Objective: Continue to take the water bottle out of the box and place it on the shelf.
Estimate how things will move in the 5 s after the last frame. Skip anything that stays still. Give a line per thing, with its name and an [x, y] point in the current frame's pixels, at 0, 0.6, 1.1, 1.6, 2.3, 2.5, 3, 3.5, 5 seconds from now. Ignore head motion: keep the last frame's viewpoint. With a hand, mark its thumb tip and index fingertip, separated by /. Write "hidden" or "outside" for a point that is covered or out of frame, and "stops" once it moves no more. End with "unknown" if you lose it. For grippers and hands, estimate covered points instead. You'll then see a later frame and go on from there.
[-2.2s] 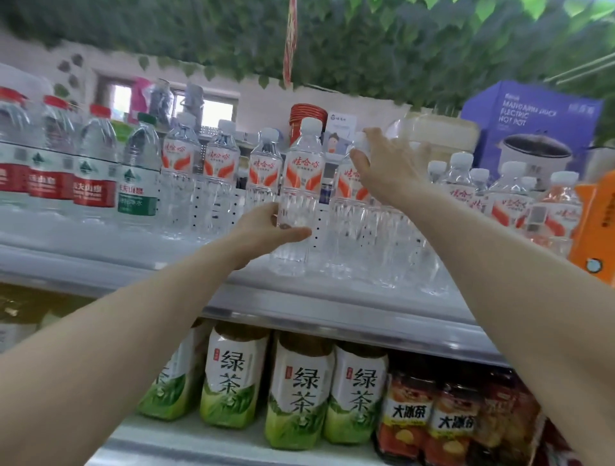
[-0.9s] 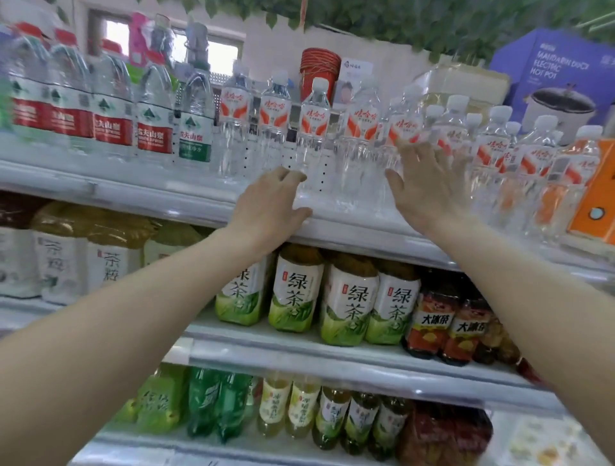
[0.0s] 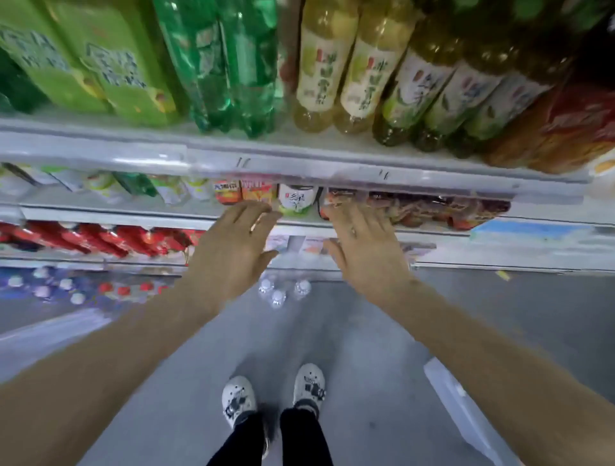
white-capped clear water bottle: [302, 289] [302, 289] [296, 290] [307, 285] [317, 183] hidden hidden hidden hidden
left hand: [269, 254]/[272, 215] [274, 317]/[273, 298] [277, 317]/[280, 292] [287, 321]/[285, 291] [325, 252]/[292, 222] [374, 185]/[314, 106] unknown
right hand: [330, 236]/[334, 208] [304, 295]/[308, 278] [300, 288]/[305, 282] [314, 276]/[325, 272] outside/[367, 31] unknown

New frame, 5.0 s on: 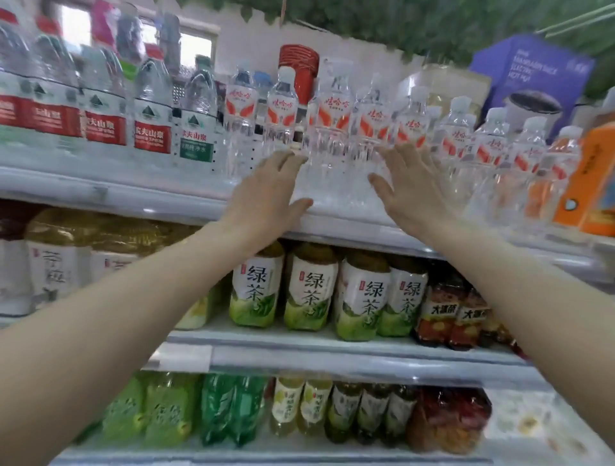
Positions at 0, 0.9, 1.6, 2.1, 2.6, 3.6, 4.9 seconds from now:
white-capped clear water bottle: outside outside outside outside outside [266, 103] [283, 125]
left hand: [312, 197]/[306, 150] outside outside outside outside [290, 48]/[267, 23] [283, 178]/[270, 168]
right hand: [372, 173]/[378, 146] outside outside outside outside [327, 174]/[328, 146] [333, 78]/[335, 58]

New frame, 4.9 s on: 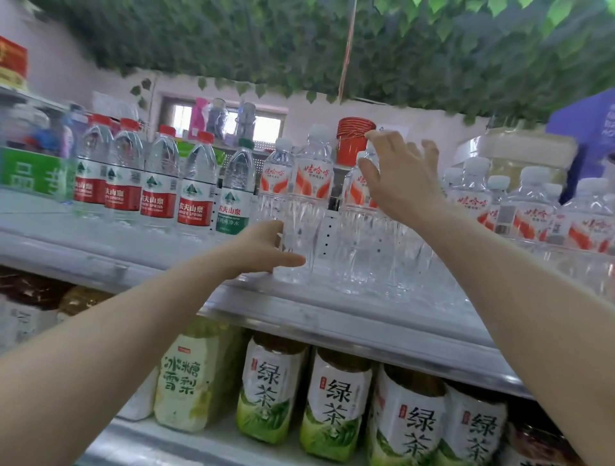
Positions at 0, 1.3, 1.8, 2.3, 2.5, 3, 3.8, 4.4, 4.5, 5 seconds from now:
white-capped clear water bottle: outside outside outside outside outside outside outside [110, 383] [105, 306] [173, 140]
left hand: [306, 260]/[295, 246] [189, 363]/[205, 311] outside outside outside outside outside [120, 355]/[156, 277] [107, 274]/[141, 223] [175, 100]/[181, 78]
right hand: [365, 154]/[369, 134] [299, 390]/[321, 336] outside outside outside outside outside outside/[169, 437] [163, 434]/[172, 369] [319, 146]/[304, 99]

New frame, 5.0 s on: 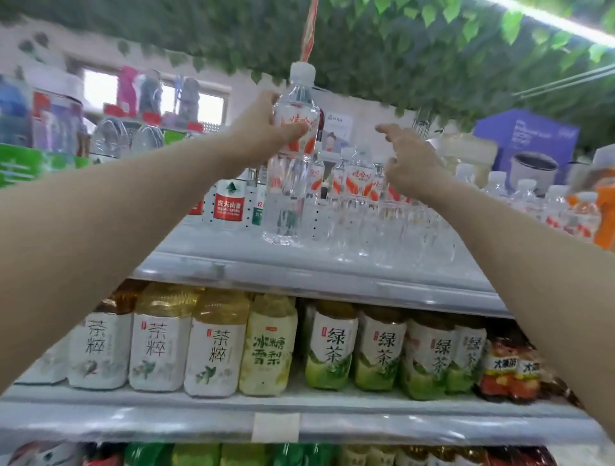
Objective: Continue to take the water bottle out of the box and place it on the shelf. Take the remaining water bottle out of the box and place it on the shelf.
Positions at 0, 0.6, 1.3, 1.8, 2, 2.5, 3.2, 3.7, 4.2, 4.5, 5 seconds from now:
white-capped clear water bottle: [291, 156] [310, 191] [312, 193] [316, 193] [316, 192] [297, 186] hidden hidden hidden hidden hidden
left hand: [306, 126]/[289, 101] [321, 169]/[309, 159] [307, 242]/[297, 229] [310, 241]/[294, 222] [314, 241]/[294, 219] [223, 238]/[224, 194] outside outside outside outside outside
right hand: [397, 162]/[378, 124] [361, 149]/[359, 135] [362, 149]/[360, 135] [363, 148]/[361, 136] [360, 150]/[361, 136] [286, 227]/[288, 195] outside outside outside outside outside

